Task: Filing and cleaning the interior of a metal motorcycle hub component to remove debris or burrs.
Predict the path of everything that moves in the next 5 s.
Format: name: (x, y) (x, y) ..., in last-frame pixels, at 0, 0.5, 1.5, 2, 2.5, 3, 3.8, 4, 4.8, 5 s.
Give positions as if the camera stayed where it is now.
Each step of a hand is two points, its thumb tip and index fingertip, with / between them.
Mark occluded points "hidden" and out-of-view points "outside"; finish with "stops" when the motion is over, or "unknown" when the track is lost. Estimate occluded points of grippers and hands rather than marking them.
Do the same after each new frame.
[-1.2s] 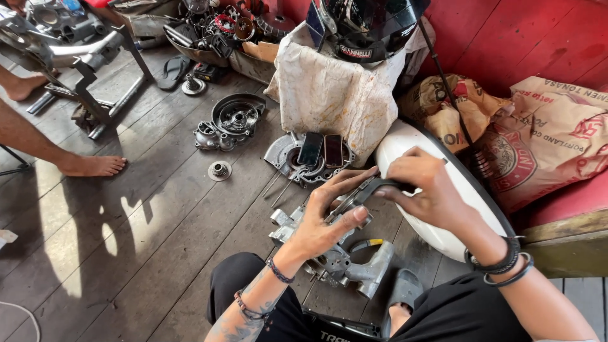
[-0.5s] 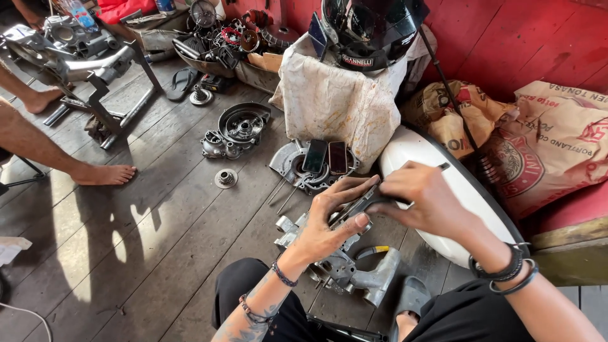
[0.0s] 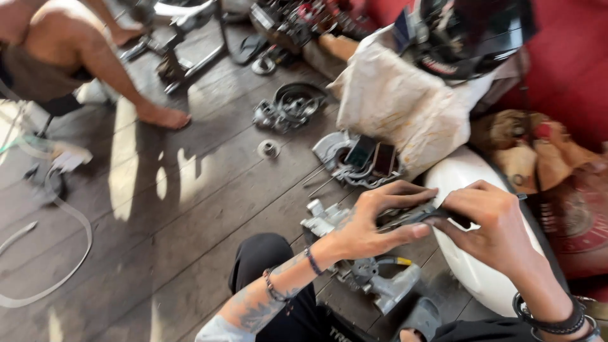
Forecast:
round perforated metal hub with shaft: (404, 216) (359, 213) (364, 207) (373, 204) (377, 211) (378, 218) (378, 216) (375, 217) (361, 246) (370, 245)
dark gray sandpaper strip: (443, 215) (408, 187) (462, 174) (420, 217) (385, 236) (387, 248) (379, 240) (368, 256) (410, 261) (428, 243)
left hand: (426, 230)/(435, 193) (378, 219)/(392, 184) (380, 219)/(393, 209) (334, 163)/(395, 151) (343, 206)/(382, 159) (345, 222)/(385, 173) (352, 213)/(387, 163) (347, 208)/(382, 160) (336, 235)/(376, 195) (335, 240)/(370, 198)
right hand: (431, 217)/(451, 217) (397, 205)/(409, 192) (438, 181)/(443, 185) (435, 234)/(429, 213) (407, 257)/(402, 259) (418, 265)/(402, 258) (391, 253)/(384, 244) (386, 267)/(409, 262) (394, 272)/(405, 254) (408, 254)/(430, 239)

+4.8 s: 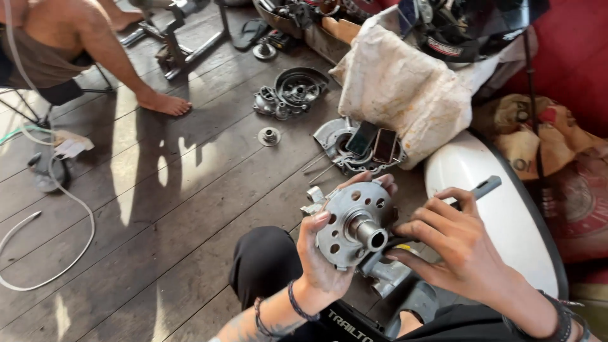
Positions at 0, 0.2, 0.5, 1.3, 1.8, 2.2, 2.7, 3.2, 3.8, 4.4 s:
round perforated metal hub with shaft: (354, 224) (364, 224) (376, 223) (399, 225) (417, 234) (420, 232) (403, 223) (392, 238) (414, 229) (408, 231)
dark gray sandpaper strip: (404, 240) (423, 224) (451, 201) (450, 211) (453, 217) (448, 204) (436, 197) (425, 220) (446, 207) (426, 208)
left hand: (329, 212)/(371, 174) (329, 219)/(365, 178) (342, 217)/(379, 185) (371, 216)/(375, 204) (403, 223)/(394, 234) (404, 222)/(398, 235) (375, 207)/(387, 214) (367, 210)/(375, 226) (404, 220)/(401, 208) (400, 222)/(398, 211)
right hand: (388, 251)/(400, 233) (403, 234)/(425, 220) (432, 208)/(451, 200) (422, 227)/(424, 229) (438, 219)/(436, 216) (447, 204)/(445, 204) (418, 208)/(418, 211) (403, 233)/(402, 226) (423, 218)/(422, 219) (411, 218)/(415, 200)

